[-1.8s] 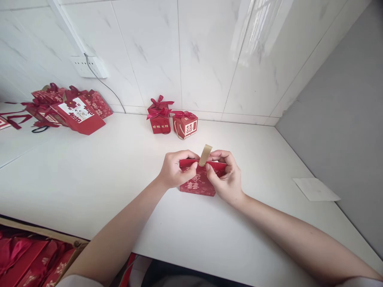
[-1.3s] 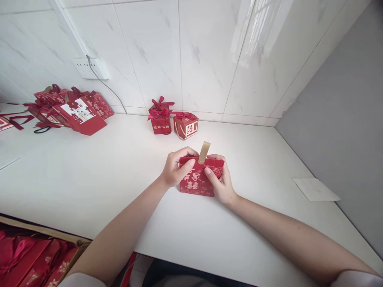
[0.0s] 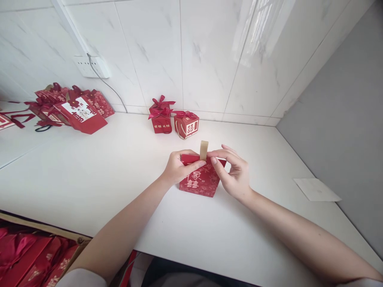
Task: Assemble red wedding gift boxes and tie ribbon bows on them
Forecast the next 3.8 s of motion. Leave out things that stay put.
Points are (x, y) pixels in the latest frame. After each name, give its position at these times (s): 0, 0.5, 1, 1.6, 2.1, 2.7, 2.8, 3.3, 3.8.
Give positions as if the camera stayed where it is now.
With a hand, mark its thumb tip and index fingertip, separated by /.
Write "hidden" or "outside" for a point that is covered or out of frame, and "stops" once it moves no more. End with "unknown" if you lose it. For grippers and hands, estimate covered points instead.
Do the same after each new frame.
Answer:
red floral gift box with gold strap handle: (201, 176) (202, 178) (202, 179) (200, 170) (200, 170) (195, 155) (196, 153) (197, 151) (195, 156)
left hand: (205, 163)/(203, 161) (210, 168)/(204, 165) (210, 167)/(204, 167) (184, 147)/(196, 155) (183, 147)/(196, 155) (181, 144)/(189, 147) (182, 144)/(190, 147) (182, 162)/(181, 153) (184, 168)/(187, 159)
right hand: (212, 160)/(209, 158) (209, 162)/(211, 164) (209, 161)/(215, 158) (216, 159)/(207, 157) (216, 159)/(206, 156) (204, 160)/(201, 153) (205, 159)/(201, 151) (208, 159)/(210, 153) (204, 171)/(199, 159)

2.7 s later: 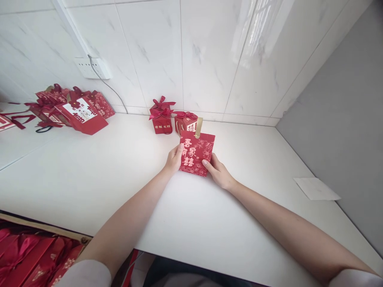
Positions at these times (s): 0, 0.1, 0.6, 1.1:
left hand: (182, 144)/(190, 148) (183, 144)/(191, 148) (184, 162)/(182, 153) (185, 168)/(188, 159)
right hand: (205, 160)/(202, 153) (206, 158)/(202, 152) (209, 158)/(211, 153) (205, 170)/(200, 159)

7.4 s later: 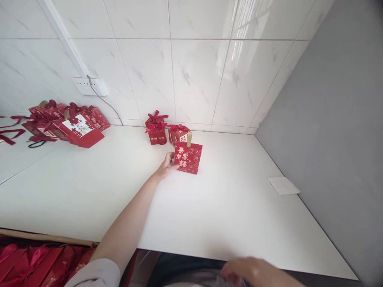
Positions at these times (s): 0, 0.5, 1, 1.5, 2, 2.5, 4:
red floral gift box with gold strap handle: (188, 158) (183, 155) (186, 156) (186, 155) (187, 155) (189, 154) (191, 150)
left hand: (180, 165)/(178, 154) (172, 148)/(180, 149) (173, 149)/(182, 152) (173, 150)/(180, 151) (179, 151)/(173, 143) (185, 159)/(181, 142) (182, 153)/(181, 147)
right hand: outside/(222, 284) (192, 159)/(191, 152) (196, 159)/(193, 153) (195, 159)/(193, 156) (190, 169)/(194, 149) (195, 166)/(198, 148) (194, 164)/(203, 146)

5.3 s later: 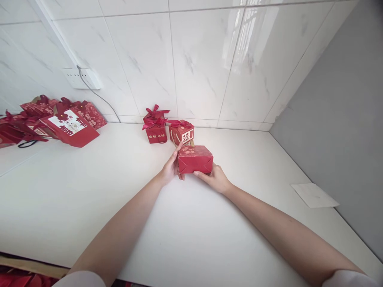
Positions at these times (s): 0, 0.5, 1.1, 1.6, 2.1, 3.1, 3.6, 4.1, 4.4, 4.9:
red floral gift box with gold strap handle: (195, 159) (196, 160) (195, 157) (195, 156) (192, 164) (191, 165) (191, 166) (189, 169) (189, 172) (185, 179)
left hand: (177, 150)/(182, 143) (177, 151)/(181, 144) (181, 152)/(181, 142) (182, 155)/(181, 142) (185, 160)/(183, 146) (191, 163)/(186, 157) (190, 164)/(186, 158) (181, 146)/(189, 142) (191, 165)/(191, 160) (183, 174)/(173, 172)
right hand: (196, 173)/(198, 164) (197, 170)/(200, 160) (198, 169)/(201, 157) (200, 168)/(201, 158) (197, 177)/(209, 145) unknown

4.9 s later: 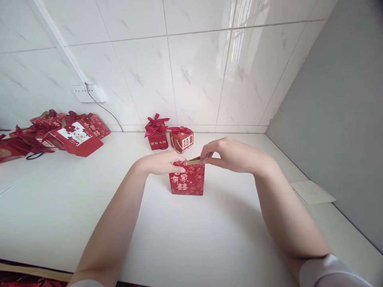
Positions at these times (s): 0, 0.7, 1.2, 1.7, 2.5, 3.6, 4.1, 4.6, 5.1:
red floral gift box with gold strap handle: (187, 179) (187, 178) (192, 176) (196, 178) (191, 182) (190, 184) (188, 185) (187, 182) (187, 182)
left hand: (185, 174)/(176, 173) (187, 175)/(179, 175) (180, 154)/(184, 146) (193, 166)/(197, 162) (181, 169)/(186, 168) (180, 170)/(183, 172) (176, 170)/(176, 173) (177, 168)/(167, 169) (184, 168)/(179, 168)
right hand: (208, 159)/(205, 165) (200, 162)/(204, 163) (208, 176)/(201, 181) (209, 161)/(203, 166) (203, 164)/(192, 168) (201, 165)/(192, 169) (194, 166)/(194, 168) (187, 160)/(193, 164) (191, 162)/(191, 164)

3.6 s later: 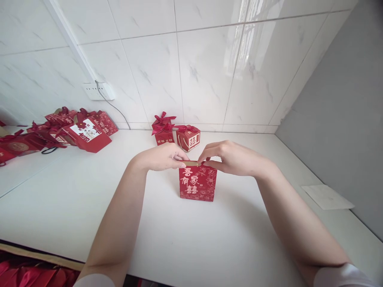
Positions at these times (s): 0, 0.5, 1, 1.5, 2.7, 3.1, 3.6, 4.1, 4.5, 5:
red floral gift box with gold strap handle: (198, 183) (197, 184) (196, 181) (196, 181) (197, 177) (197, 180) (199, 175) (199, 175) (202, 174) (203, 174)
left hand: (188, 168)/(191, 171) (185, 168)/(184, 172) (186, 166)/(175, 167) (193, 166)/(187, 167) (193, 164)/(190, 164) (154, 132)/(159, 133) (157, 124)/(164, 127) (189, 169)/(193, 158) (184, 161)/(182, 163) (198, 163)/(200, 160)
right hand: (210, 164)/(201, 168) (202, 165)/(203, 166) (195, 159)/(201, 163) (199, 161)/(200, 163) (196, 156)/(199, 159) (202, 158)/(199, 151) (167, 198)/(162, 168) (212, 161)/(206, 159) (213, 159)/(216, 167) (209, 158)/(210, 165)

